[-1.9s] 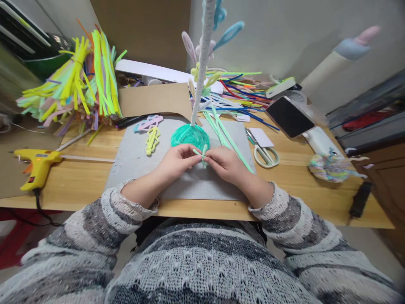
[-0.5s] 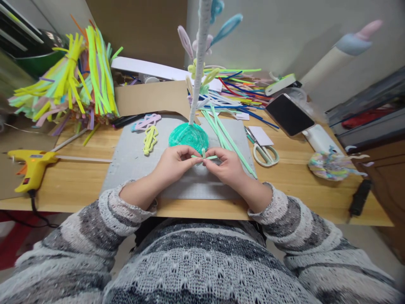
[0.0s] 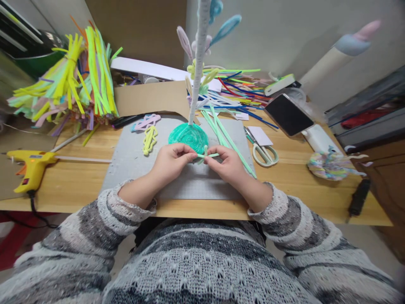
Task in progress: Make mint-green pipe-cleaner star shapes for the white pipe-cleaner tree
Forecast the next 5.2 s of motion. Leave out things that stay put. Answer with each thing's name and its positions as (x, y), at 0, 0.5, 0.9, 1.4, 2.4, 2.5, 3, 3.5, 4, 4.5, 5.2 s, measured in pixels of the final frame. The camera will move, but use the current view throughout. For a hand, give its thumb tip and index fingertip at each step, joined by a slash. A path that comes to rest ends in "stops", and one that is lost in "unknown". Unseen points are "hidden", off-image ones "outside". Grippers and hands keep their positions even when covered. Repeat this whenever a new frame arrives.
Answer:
mint-green pipe-cleaner star: (206, 155) (203, 150) (203, 147) (203, 160) (207, 150) (207, 149) (206, 154) stops
left hand: (198, 155)/(195, 157) (197, 149)/(192, 149) (203, 156)/(198, 162) (204, 167)/(195, 170) (203, 162)/(198, 159) (203, 162)/(200, 161) (199, 156)/(196, 161) (199, 154)/(197, 153) (200, 158)/(198, 162) (201, 160)/(200, 162) (200, 152)/(196, 151)
right hand: (204, 158)/(205, 157) (204, 154)/(206, 159) (205, 153)/(206, 157) (203, 157)/(206, 159) (207, 151)/(209, 153) (208, 150)/(209, 152) (205, 154)/(209, 159) (205, 154)/(210, 158) (203, 157)/(206, 158) (202, 159)/(205, 160) (205, 154)/(208, 154)

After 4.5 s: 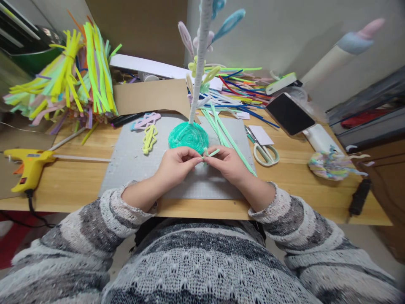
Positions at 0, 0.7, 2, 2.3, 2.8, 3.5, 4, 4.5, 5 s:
mint-green pipe-cleaner star: (207, 155) (207, 153) (206, 160) (205, 159) (206, 159) (206, 159) (199, 148) (198, 155) (198, 157)
left hand: (202, 160)/(201, 161) (200, 151)/(197, 150) (202, 156)/(198, 150) (203, 156)/(200, 151) (201, 159)/(198, 162) (203, 162)/(199, 164) (197, 147)/(192, 151) (202, 155)/(196, 160) (203, 157)/(198, 159)
right hand: (202, 159)/(205, 160) (206, 153)/(209, 153) (201, 162)/(205, 162) (202, 160)/(204, 160) (202, 159)/(205, 162) (202, 161)/(208, 164) (210, 145)/(206, 149) (199, 160)/(202, 160) (201, 161)/(200, 165)

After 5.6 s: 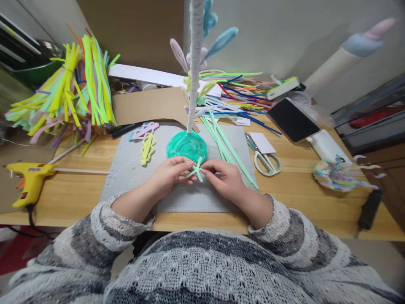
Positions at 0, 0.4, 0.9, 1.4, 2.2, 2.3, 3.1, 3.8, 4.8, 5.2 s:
mint-green pipe-cleaner star: (197, 170) (199, 168) (199, 166) (198, 172) (197, 176) (196, 170) (196, 172) (189, 161) (189, 154) (180, 153)
long mint-green pipe cleaner: hidden hidden hidden hidden hidden hidden hidden (222, 154) (265, 121) (233, 152)
left hand: (196, 164)/(195, 167) (197, 168)/(194, 166) (200, 167)/(197, 163) (201, 174)/(196, 174) (201, 181)/(195, 180) (199, 173)/(193, 174) (201, 177)/(193, 176) (194, 162)/(187, 165) (186, 156)/(185, 157) (181, 151)/(176, 152)
right hand: (203, 172)/(199, 171) (205, 169)/(201, 169) (204, 170)/(201, 170) (210, 167)/(201, 173) (201, 175)/(200, 172) (200, 173)/(200, 173) (201, 170)/(202, 172) (219, 153)/(225, 156) (268, 127)/(262, 131) (236, 152)/(231, 153)

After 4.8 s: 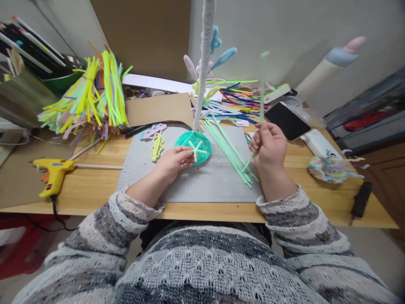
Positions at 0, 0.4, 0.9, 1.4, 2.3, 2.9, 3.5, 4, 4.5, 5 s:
mint-green pipe-cleaner star: (196, 149) (188, 148) (194, 152) (199, 155) (206, 159) (206, 161) (205, 162) (207, 162) stops
long mint-green pipe cleaner: (261, 118) (235, 146) (233, 152) (239, 163) stops
left hand: (193, 151)/(192, 152) (189, 146)/(184, 147) (195, 153)/(192, 151) (199, 158)/(195, 152) (209, 162)/(205, 165) (209, 163)/(204, 163) (210, 166)/(205, 165) (210, 164)/(207, 164) (206, 166)/(202, 167) (208, 167)/(204, 169)
right hand: (264, 123)/(259, 127) (237, 146)/(233, 147) (224, 156)/(217, 152) (212, 160)/(208, 155) (212, 159)/(210, 154) (205, 168)/(208, 168) (207, 167)/(208, 168) (206, 165)/(209, 166) (212, 161)/(212, 157) (212, 167)/(210, 169)

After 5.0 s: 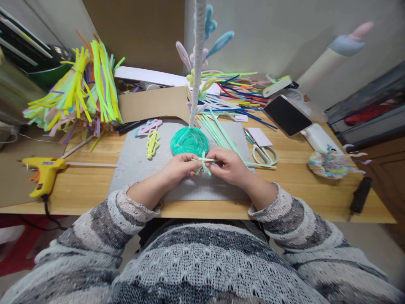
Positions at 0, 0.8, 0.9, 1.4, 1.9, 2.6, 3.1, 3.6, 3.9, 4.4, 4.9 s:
mint-green pipe-cleaner star: (203, 163) (202, 163) (200, 159) (198, 157) (199, 157) (200, 157) (206, 164) (216, 219) (232, 241) (224, 270) (208, 221)
long mint-green pipe cleaner: (237, 163) (238, 163) (239, 160) (239, 165) (241, 166) (240, 167) (240, 164) (233, 165) (272, 157) (223, 158) (55, 85)
left hand: (204, 165)/(201, 167) (204, 165)/(199, 164) (202, 161)/(197, 160) (199, 159)/(195, 158) (200, 159)/(196, 159) (200, 157)/(197, 161) (206, 165)/(206, 166) (210, 218)/(216, 219) (223, 237)/(238, 244) (213, 258)/(223, 269) (200, 211)/(199, 216)
right hand: (208, 165)/(206, 166) (207, 166)/(203, 164) (211, 160)/(205, 156) (209, 163)/(203, 162) (208, 164)/(207, 169) (203, 161)/(205, 163) (207, 161)/(207, 161) (221, 213)/(218, 206) (235, 227)/(230, 233) (235, 259)/(223, 268) (220, 215)/(205, 232)

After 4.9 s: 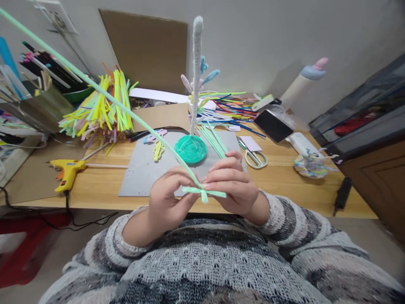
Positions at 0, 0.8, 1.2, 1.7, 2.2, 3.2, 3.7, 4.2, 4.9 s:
mint-green pipe-cleaner star: (204, 193) (202, 153) (202, 153) (201, 153) (202, 154) (201, 152) stops
long mint-green pipe cleaner: (120, 105) (174, 144) (169, 147) (161, 139) (149, 158) (174, 200) (196, 209) (276, 140) (254, 129)
left hand: (198, 190)/(198, 192) (204, 156)/(198, 155) (202, 154)/(197, 155) (200, 155)/(197, 154) (200, 158)/(197, 161) (202, 153)/(199, 155) (203, 156)/(200, 158) (204, 154)/(200, 158) (201, 153)/(196, 154)
right hand: (212, 188)/(201, 195) (202, 154)/(202, 158) (203, 153)/(201, 156) (200, 155)/(199, 159) (201, 156)/(203, 158) (200, 154)/(200, 157) (200, 155)/(202, 159) (201, 154)/(201, 161) (206, 151)/(205, 154)

